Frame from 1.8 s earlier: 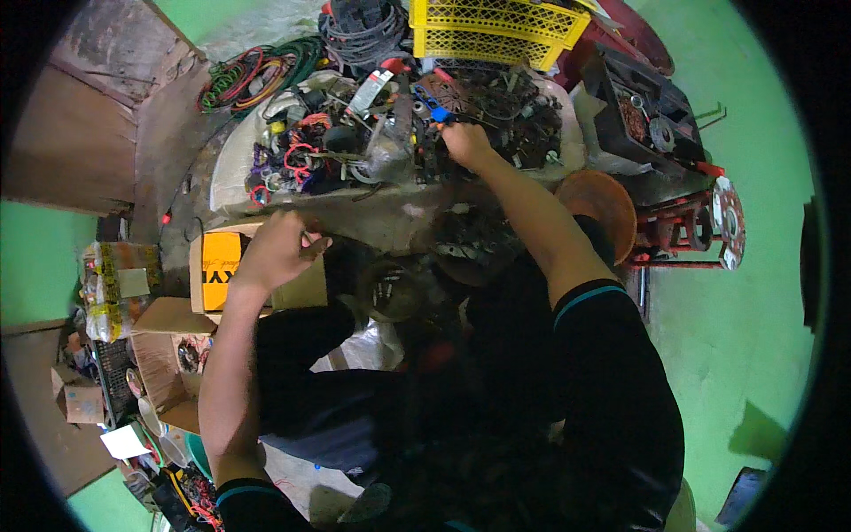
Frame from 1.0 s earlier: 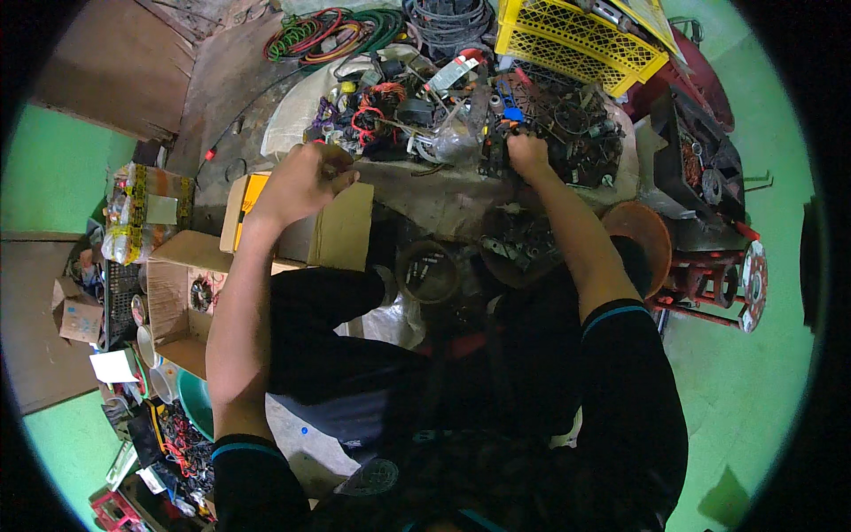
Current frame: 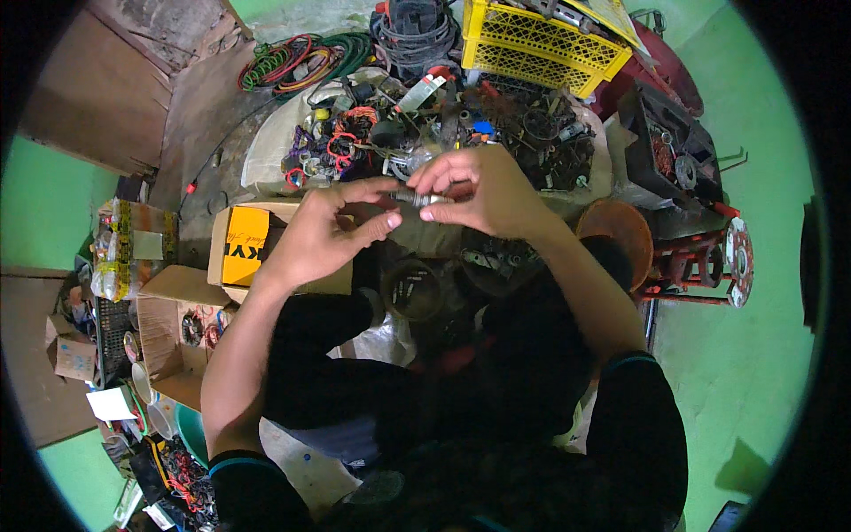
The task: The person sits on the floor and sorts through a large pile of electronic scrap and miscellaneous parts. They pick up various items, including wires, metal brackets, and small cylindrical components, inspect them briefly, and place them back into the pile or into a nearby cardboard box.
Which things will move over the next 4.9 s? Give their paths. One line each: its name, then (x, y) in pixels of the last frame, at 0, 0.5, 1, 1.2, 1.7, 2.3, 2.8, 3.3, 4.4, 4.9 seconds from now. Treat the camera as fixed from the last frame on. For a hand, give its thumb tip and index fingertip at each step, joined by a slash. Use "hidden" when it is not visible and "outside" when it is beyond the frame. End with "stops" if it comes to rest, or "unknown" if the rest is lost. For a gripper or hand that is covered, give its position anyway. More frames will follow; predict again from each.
spark plug with white insulator: (418, 199) (416, 202) (407, 215) (404, 229) hidden hidden hidden hidden hidden hidden
spark plug with white insulator: hidden hidden hidden hidden hidden hidden hidden (472, 133) (406, 195) (407, 193)
left hand: (397, 219)/(392, 189) (383, 222)/(387, 205) (385, 232)/(390, 207) (386, 246)/(389, 225) (389, 277)/(390, 260) (382, 254)/(369, 245) (387, 246)/(374, 234) (396, 233)/(385, 211) (368, 209)/(370, 197) (365, 210)/(364, 196)
right hand: (428, 217)/(424, 192) (446, 215)/(441, 193) (442, 216)/(437, 205) (438, 231)/(434, 223) (455, 259)/(442, 248) (500, 146)/(501, 140) (493, 150)/(494, 146) (463, 144)/(462, 136) (443, 199)/(436, 180) (449, 199)/(441, 178)

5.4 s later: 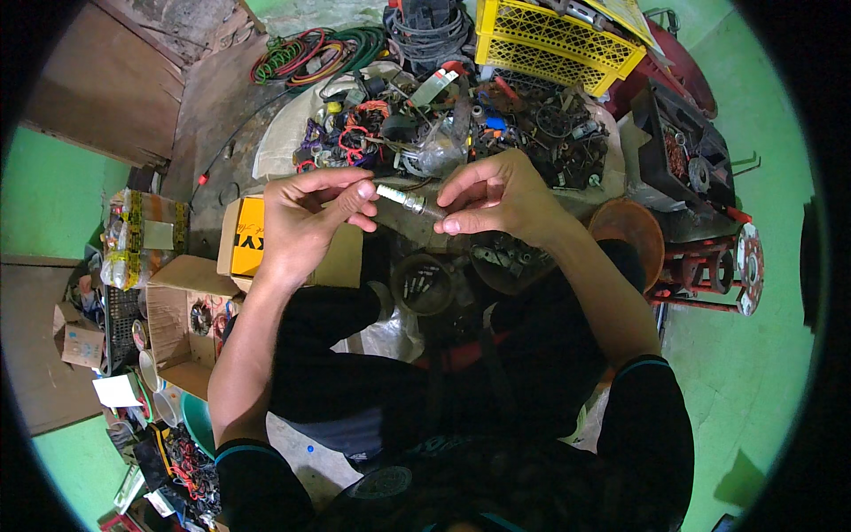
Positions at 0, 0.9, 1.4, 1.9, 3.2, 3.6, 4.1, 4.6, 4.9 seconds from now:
spark plug with white insulator: hidden hidden hidden hidden (398, 172) (401, 172) (397, 179) (401, 178) (406, 197)
left hand: (367, 186)/(372, 178) (398, 287)/(399, 274) (395, 267)/(389, 247) (396, 261)/(393, 237) (373, 194)/(369, 160) (376, 194)/(371, 162) (372, 196)/(373, 172) (379, 200)/(370, 169) (386, 216)/(383, 195)
right hand: (449, 228)/(441, 202) (491, 214)/(477, 203) (504, 160)/(503, 154) (503, 164)/(502, 159) (437, 182)/(426, 154) (437, 180)/(427, 153) (438, 182)/(426, 161) (440, 185)/(428, 154) (442, 209)/(431, 191)

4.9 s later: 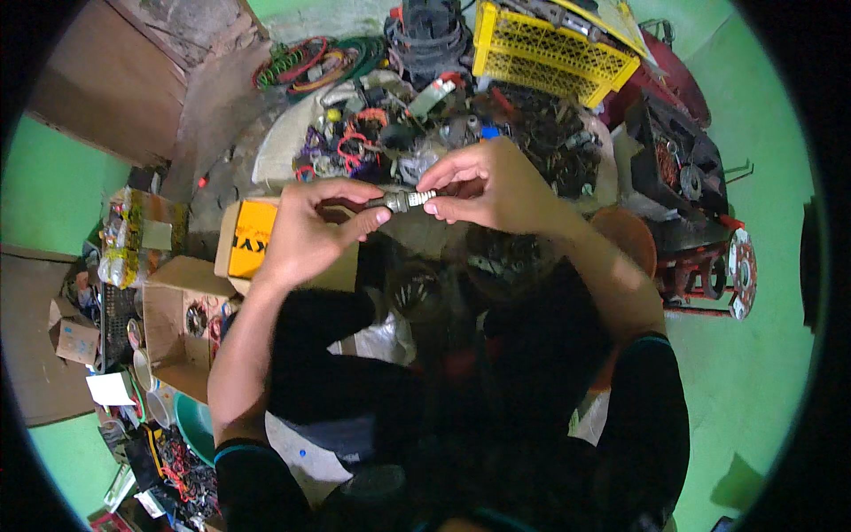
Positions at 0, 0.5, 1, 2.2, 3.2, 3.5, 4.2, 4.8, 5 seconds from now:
spark plug with white insulator: hidden hidden hidden hidden (407, 163) (409, 172) (395, 188) (398, 171) (401, 170)
left hand: (382, 219)/(379, 199) (391, 299)/(394, 288) (389, 278)/(392, 252) (386, 269)/(383, 238) (377, 192)/(373, 175) (373, 198)/(371, 181) (360, 190)/(357, 161) (356, 182)/(366, 160) (363, 188)/(372, 164)
right hand: (435, 213)/(425, 196) (456, 289)/(443, 278) (513, 156)/(509, 152) (494, 148)/(494, 150) (452, 138)/(435, 142) (454, 150)/(440, 157) (440, 219)/(432, 193) (433, 187)/(435, 169) (435, 184)/(441, 167)

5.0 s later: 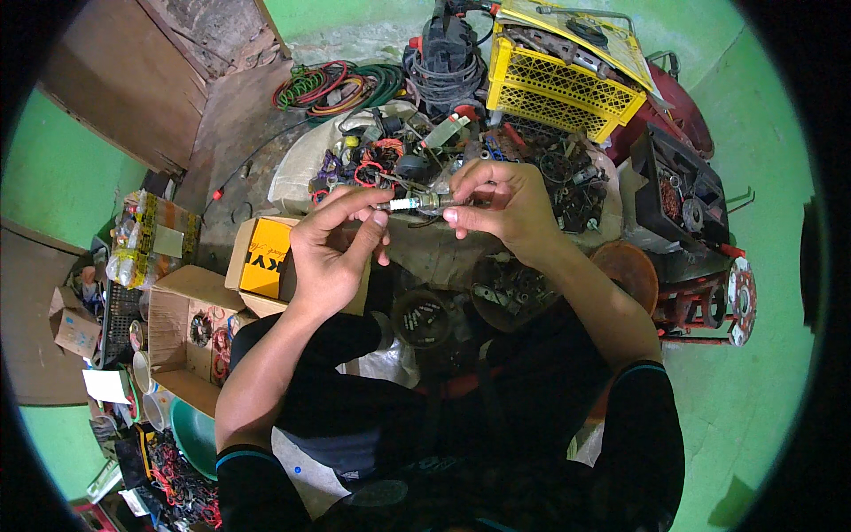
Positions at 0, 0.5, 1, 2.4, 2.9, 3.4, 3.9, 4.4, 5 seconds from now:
spark plug with white insulator: (420, 202) (415, 211) (423, 273) hidden hidden hidden hidden hidden hidden
spark plug with white insulator: hidden hidden hidden hidden (496, 176) (449, 221) (443, 230) (430, 254) hidden
left hand: (385, 217)/(394, 195) (381, 215)/(387, 196) (397, 281)/(403, 271) (404, 294)/(400, 271) (409, 283)/(403, 258) (409, 242)/(415, 223) (409, 240)/(414, 230) (396, 270)/(403, 261) (396, 301)/(397, 290)
right hand: (450, 217)/(456, 202) (444, 234)/(445, 213) (451, 279)/(445, 272) (510, 192)/(509, 187) (506, 169)/(507, 166) (480, 204)/(468, 210) (475, 215)/(468, 223) (455, 260)/(453, 249) (447, 319)/(436, 311)

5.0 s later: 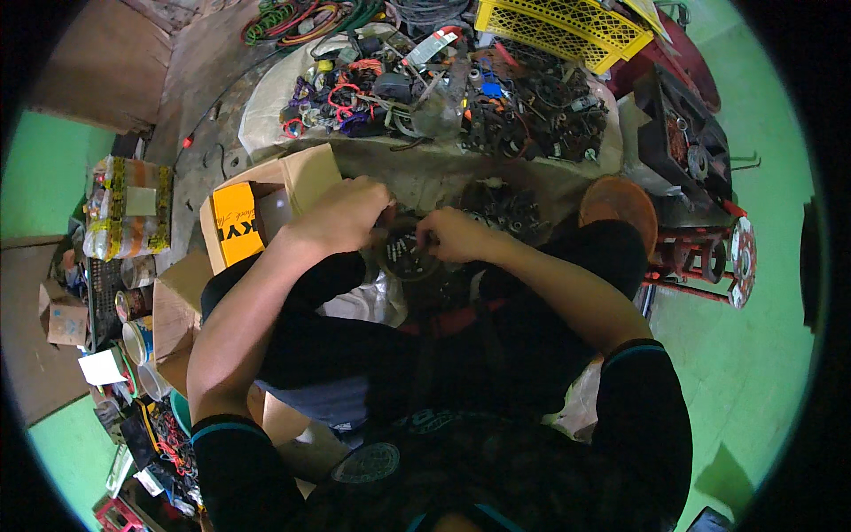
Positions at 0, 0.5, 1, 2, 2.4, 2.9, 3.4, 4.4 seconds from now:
spark plug with white insulator: hidden hidden hidden hidden (505, 112) (424, 145) stops
left hand: (379, 231)/(379, 218) (377, 230)/(376, 206) (389, 228)/(392, 199) (388, 230)/(391, 197) (390, 228)/(390, 194) (401, 172)/(396, 153) (403, 169)/(400, 149) (400, 162)/(396, 138)
right hand: (436, 249)/(424, 241) (506, 121)/(504, 112) (548, 121)/(541, 110) (515, 112)/(520, 113) (505, 106)/(518, 100) (454, 139)/(444, 153) (460, 148)/(448, 139) (459, 153)/(452, 138)

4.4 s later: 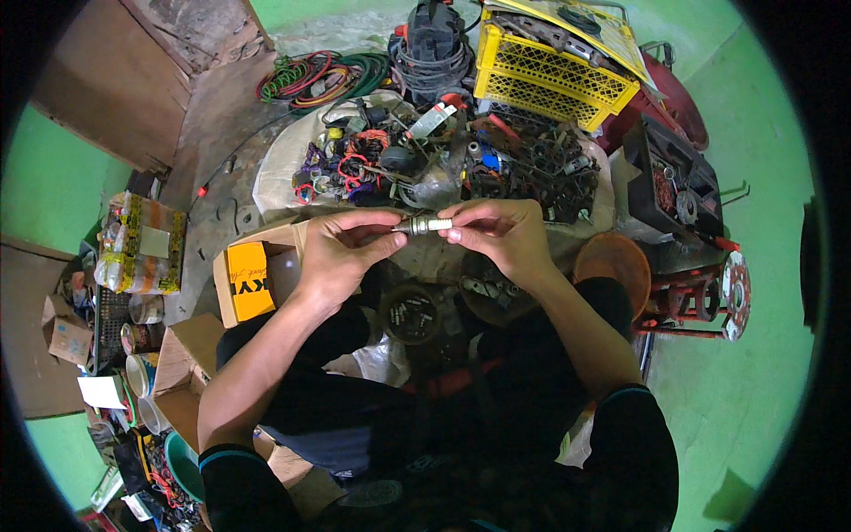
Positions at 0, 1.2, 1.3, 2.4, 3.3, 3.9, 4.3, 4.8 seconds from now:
spark plug with white insulator: (423, 225) (421, 297) (419, 300) hidden hidden hidden hidden hidden
spark plug with white insulator: hidden hidden hidden hidden (491, 164) (490, 136) (391, 194) (352, 244)
left hand: (402, 242)/(398, 219) (402, 293)/(405, 284) (402, 299)/(404, 291) (387, 293)/(389, 259) (391, 288)/(389, 255) (379, 283)/(380, 246) (363, 221)/(356, 184) (340, 252)/(348, 251)
right hand: (454, 233)/(448, 220) (444, 298)/(439, 288) (442, 305)/(436, 295) (492, 187)/(498, 175) (488, 168)/(497, 172) (493, 152)/(501, 146) (411, 204)/(405, 183) (363, 254)/(349, 237)

